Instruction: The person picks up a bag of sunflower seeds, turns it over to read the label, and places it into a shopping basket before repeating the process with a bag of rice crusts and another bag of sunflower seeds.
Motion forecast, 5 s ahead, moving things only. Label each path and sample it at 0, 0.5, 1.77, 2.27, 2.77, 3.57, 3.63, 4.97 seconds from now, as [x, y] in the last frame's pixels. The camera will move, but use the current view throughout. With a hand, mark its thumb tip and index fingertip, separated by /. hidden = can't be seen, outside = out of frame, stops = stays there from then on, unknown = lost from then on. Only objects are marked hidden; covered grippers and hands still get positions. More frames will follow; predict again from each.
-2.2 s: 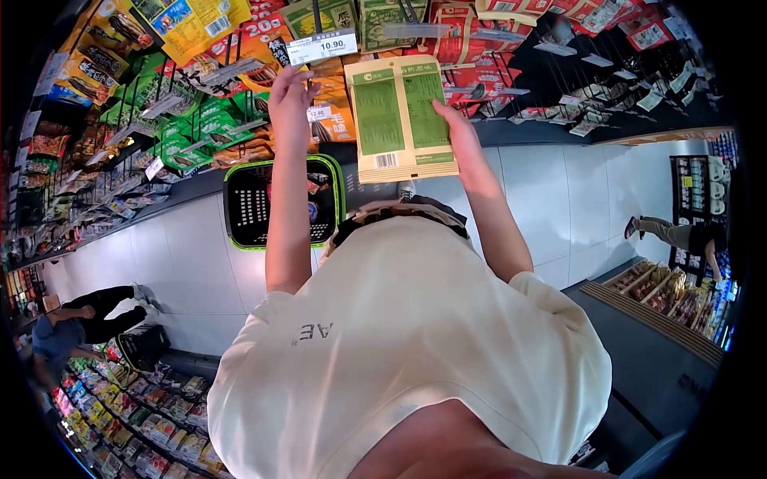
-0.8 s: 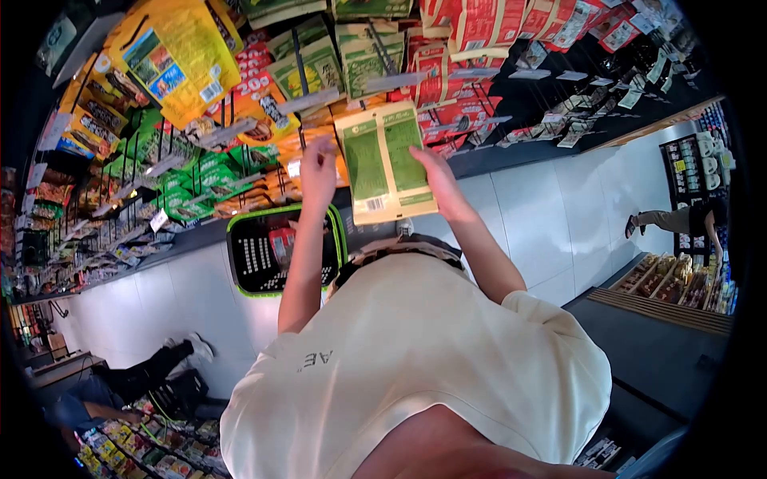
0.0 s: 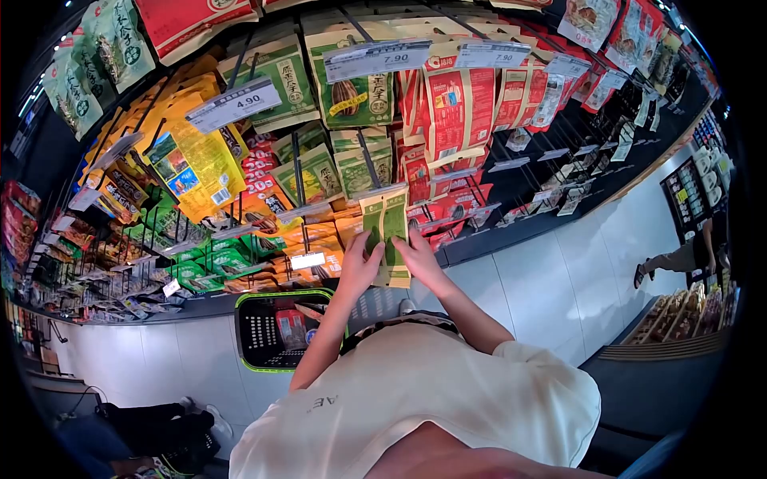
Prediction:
green sunflower seed bag: [386, 236] [393, 234] [379, 246] [370, 252] [368, 253] [360, 267] [360, 272] [348, 232]
left hand: [380, 246]/[369, 232] [389, 241]/[376, 227] [373, 255]/[353, 240] [332, 249]/[338, 253] [323, 247]/[333, 245] [353, 265]/[343, 249] [356, 267]/[343, 250] [295, 215]/[317, 207]
right hand: [397, 239]/[396, 232] [404, 231]/[403, 224] [396, 238]/[387, 234] [397, 238]/[383, 241] unknown

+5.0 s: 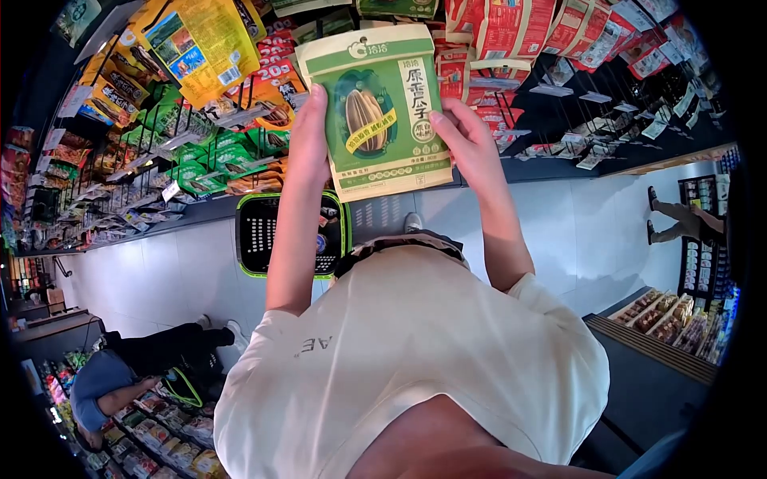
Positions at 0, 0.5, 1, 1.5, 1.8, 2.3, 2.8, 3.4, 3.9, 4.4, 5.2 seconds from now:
green sunflower seed bag: [376, 114] [375, 109] [338, 45] [325, 24] [317, 20] [313, 19] outside outside outside hidden hidden
left hand: [316, 86]/[342, 83] [315, 77]/[336, 73] [284, 5]/outside outside outside outside outside [285, 34]/[285, 20] [320, 237]/[321, 235] [307, 290]/[309, 293] [307, 328]/[311, 326]
right hand: [435, 117]/[425, 111] [432, 109]/[424, 106] outside outside outside outside outside [334, 14]/outside [378, 233]/[384, 224] [394, 260]/[398, 255] [415, 276]/[417, 277]

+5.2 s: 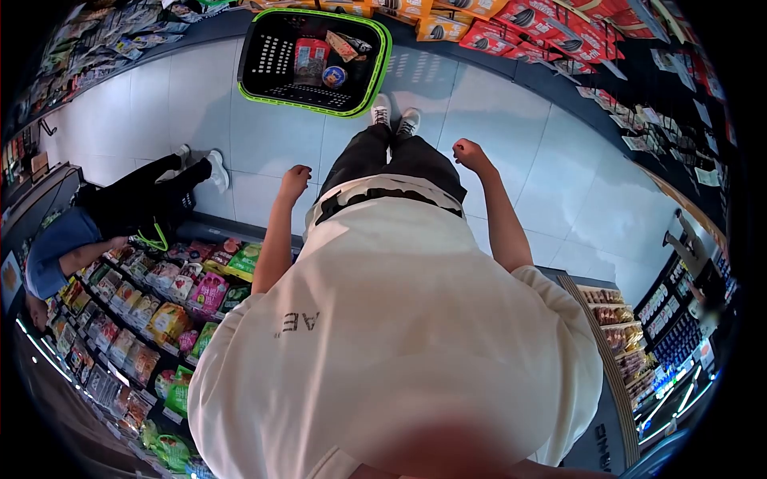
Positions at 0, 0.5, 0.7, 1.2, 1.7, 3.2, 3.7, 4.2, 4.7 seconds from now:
red snack pouch with clear window: [309, 62] [309, 62] [309, 62] [309, 62] [309, 62] [313, 59] [316, 63] [325, 62] [324, 65]
left hand: [305, 169]/[310, 169] [270, 175]/[276, 173] [248, 167]/[254, 164] [224, 169]/[231, 168] [219, 165]/[226, 165] [304, 67]/[301, 66] [308, 71]/[306, 71] [315, 81]/[317, 82] [288, 79]/[289, 77]
right hand: [453, 146]/[454, 149] [436, 146]/[436, 149] [412, 145]/[412, 148] [370, 153]/[372, 155] [369, 152]/[371, 156] [304, 66]/[310, 66] [302, 62]/[303, 70] [318, 68]/[323, 71] [322, 62]/[333, 60]

